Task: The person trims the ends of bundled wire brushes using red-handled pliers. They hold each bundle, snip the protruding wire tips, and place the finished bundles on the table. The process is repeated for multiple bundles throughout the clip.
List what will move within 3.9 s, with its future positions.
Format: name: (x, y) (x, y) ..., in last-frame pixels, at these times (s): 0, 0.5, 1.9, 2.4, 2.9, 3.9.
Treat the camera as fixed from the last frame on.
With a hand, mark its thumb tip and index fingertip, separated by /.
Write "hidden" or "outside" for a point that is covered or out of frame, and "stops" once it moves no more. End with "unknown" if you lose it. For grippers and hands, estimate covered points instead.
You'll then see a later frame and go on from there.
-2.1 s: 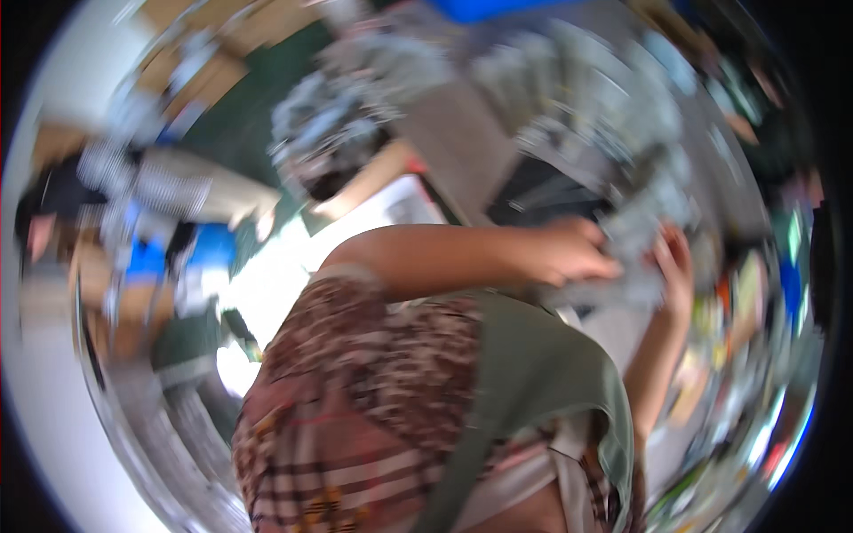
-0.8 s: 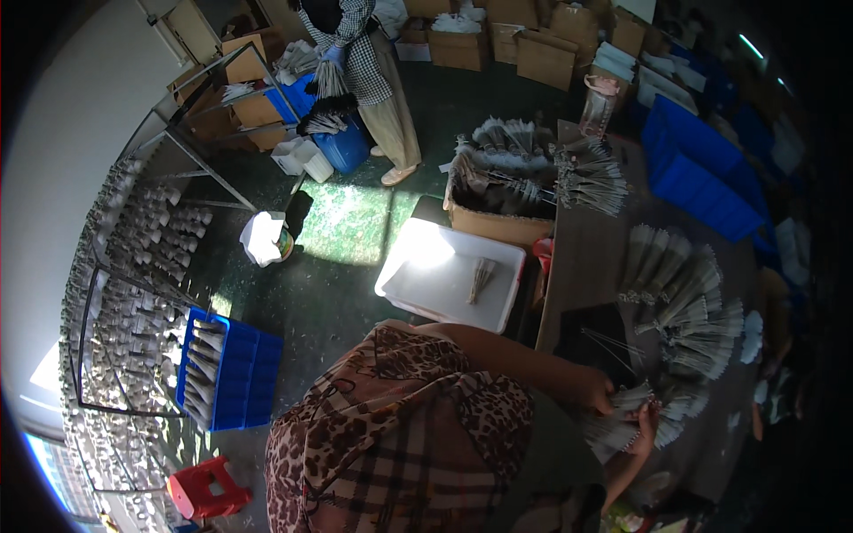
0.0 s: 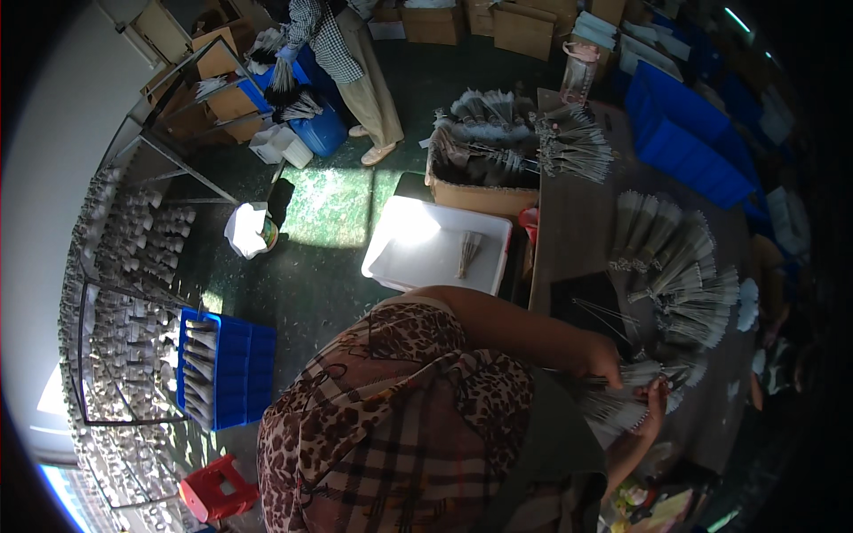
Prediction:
bundle of wire brushes: (621, 397) (614, 395) (604, 401) (608, 403) (609, 402) (604, 413)
right hand: (656, 382)/(657, 379) (651, 382)/(651, 379) (647, 403)/(649, 397) (650, 401)/(651, 396) (664, 396)/(654, 391) (649, 410)/(651, 404)

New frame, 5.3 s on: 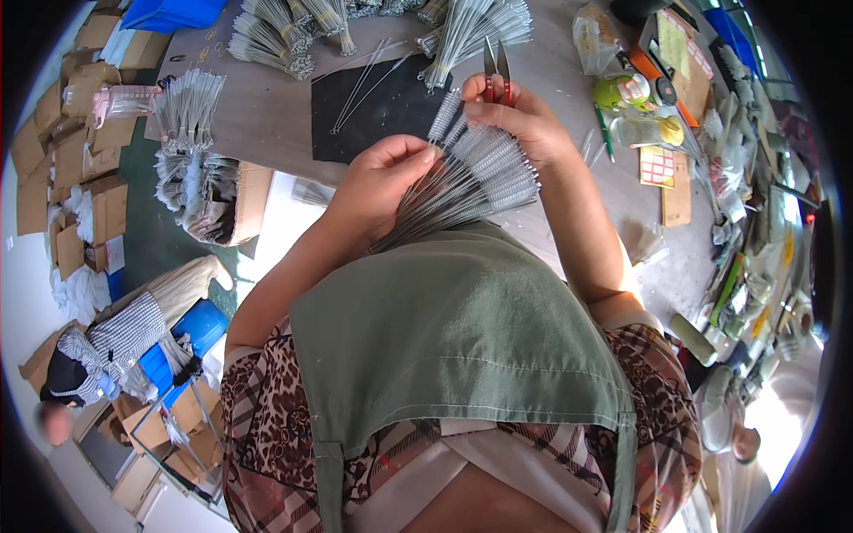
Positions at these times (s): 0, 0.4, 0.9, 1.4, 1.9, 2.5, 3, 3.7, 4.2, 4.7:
red-handled snips: (497, 75) (490, 78) (483, 134) (478, 164) (476, 145) (444, 134) (463, 133) (444, 90) (382, 75) (392, 92)
bundle of wire brushes: (460, 179) (459, 181) (454, 189) (293, 207) (294, 259) hidden hidden hidden hidden hidden
bundle of wire brushes: (333, 19) (333, 19) (333, 19) (333, 19) (333, 19) (333, 19) (340, 1) (354, 54) (294, 94) (307, 107)
left hand: (429, 151)/(440, 154) (428, 154)/(442, 159) (448, 194)/(426, 167) (294, 202)/(307, 198) (293, 247)/(288, 256) (338, 138)/(328, 138) (377, 46)/(361, 49) (383, 90)/(375, 65) (359, 108)/(358, 81) (355, 111)/(350, 80)
right hand: (473, 112)/(469, 101) (464, 110)/(460, 100) (453, 136)/(453, 144) (472, 144)/(472, 150) (463, 136)/(464, 143) (432, 139)/(434, 145) (449, 137)/(449, 143) (412, 107)/(420, 103) (332, 145)/(343, 62) (346, 134)/(359, 71)

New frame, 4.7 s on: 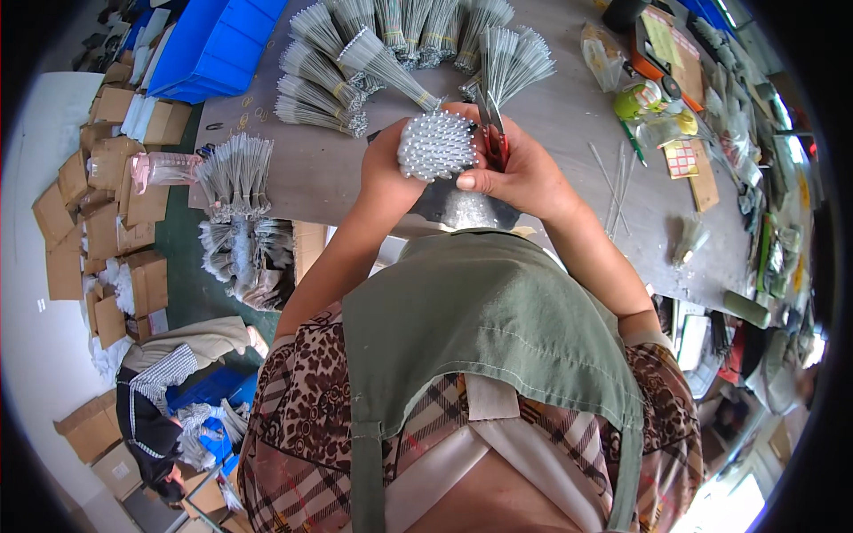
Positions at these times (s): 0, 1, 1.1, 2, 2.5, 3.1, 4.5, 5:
red-handled snips: (493, 133) (471, 191) (470, 188) (465, 176) (469, 172) (475, 162) (514, 122) (498, 143)
bundle of wire brushes: (436, 147) (400, 151) (401, 149) (396, 135) (399, 130) (401, 131) (442, 151) (423, 124)
left hand: (442, 157)/(431, 129) (407, 138)/(392, 113) (406, 137)/(391, 111) (381, 140)/(387, 106) (381, 136)/(391, 104) (385, 136)/(392, 108) (443, 173)/(440, 148) (418, 143)/(401, 118)
right hand: (463, 172)/(455, 117) (491, 187)/(473, 220) (491, 186)/(473, 219) (486, 183)/(476, 191) (485, 179)/(480, 184) (491, 171)/(482, 182) (530, 122)/(502, 171) (469, 155)/(464, 147)

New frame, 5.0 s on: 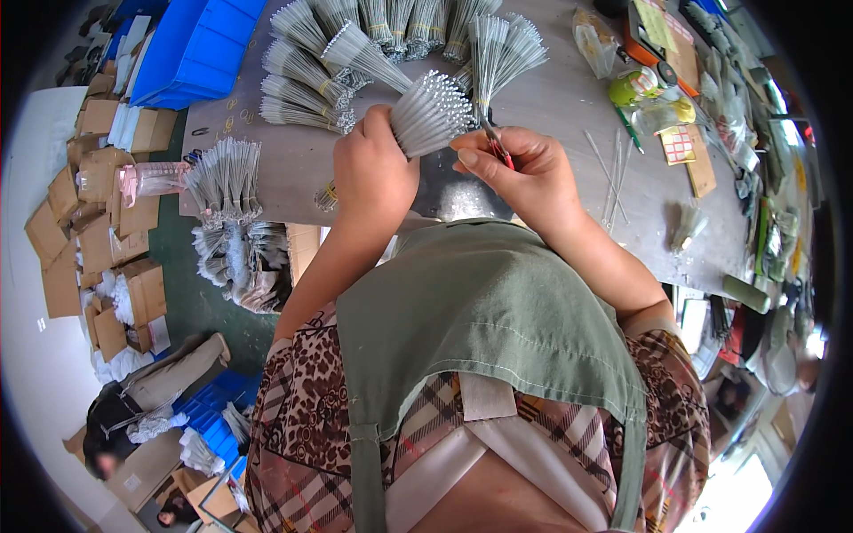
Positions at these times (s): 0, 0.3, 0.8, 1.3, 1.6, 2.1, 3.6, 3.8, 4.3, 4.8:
red-handled snips: (496, 143) (489, 143) (502, 133) (534, 112) (498, 125) (505, 125) (501, 151) (497, 162) (502, 137) (501, 135)
bundle of wire brushes: (416, 127) (423, 124) (421, 122) (424, 131) (422, 142) (413, 167) (407, 178) (431, 204) (432, 195) (429, 186)
left hand: (410, 142)/(391, 117) (417, 153)/(397, 119) (415, 151)/(390, 112) (421, 136)/(405, 111) (432, 146)/(420, 121) (396, 160)/(411, 133) (389, 172)/(404, 143) (416, 222)/(425, 182) (428, 220)/(429, 186) (435, 223)/(436, 188)
right hand: (466, 156)/(460, 147) (467, 152)/(469, 143) (465, 143)/(467, 144) (485, 136)/(491, 130) (452, 168)/(460, 116) (472, 146)/(467, 138) (468, 175)/(462, 164) (464, 179)/(455, 168) (467, 173)/(457, 162) (465, 162)/(455, 152)

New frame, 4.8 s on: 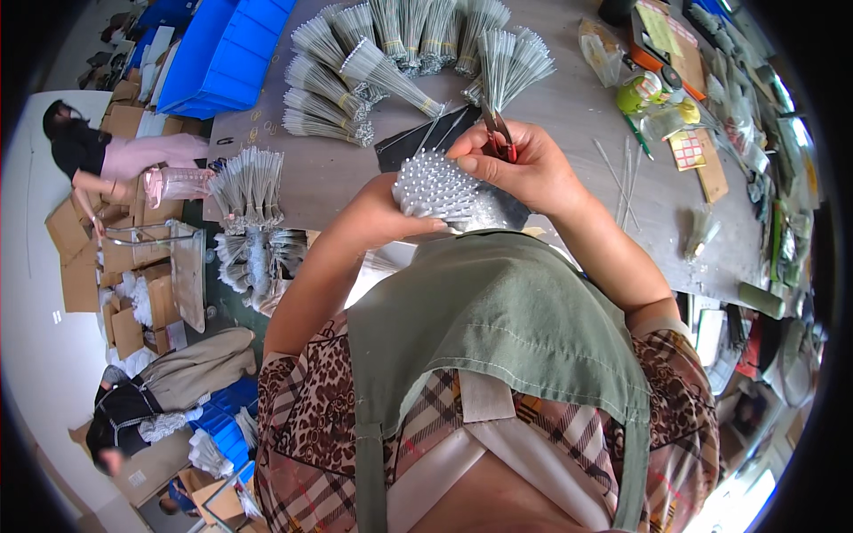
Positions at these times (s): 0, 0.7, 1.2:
bundle of wire brushes: (435, 187) (431, 170) (452, 176)
left hand: (442, 223)/(444, 191) (454, 207)/(451, 150) (475, 205)/(462, 166)
right hand: (466, 162)/(456, 153) (464, 221)/(448, 126) (464, 184)/(448, 143)

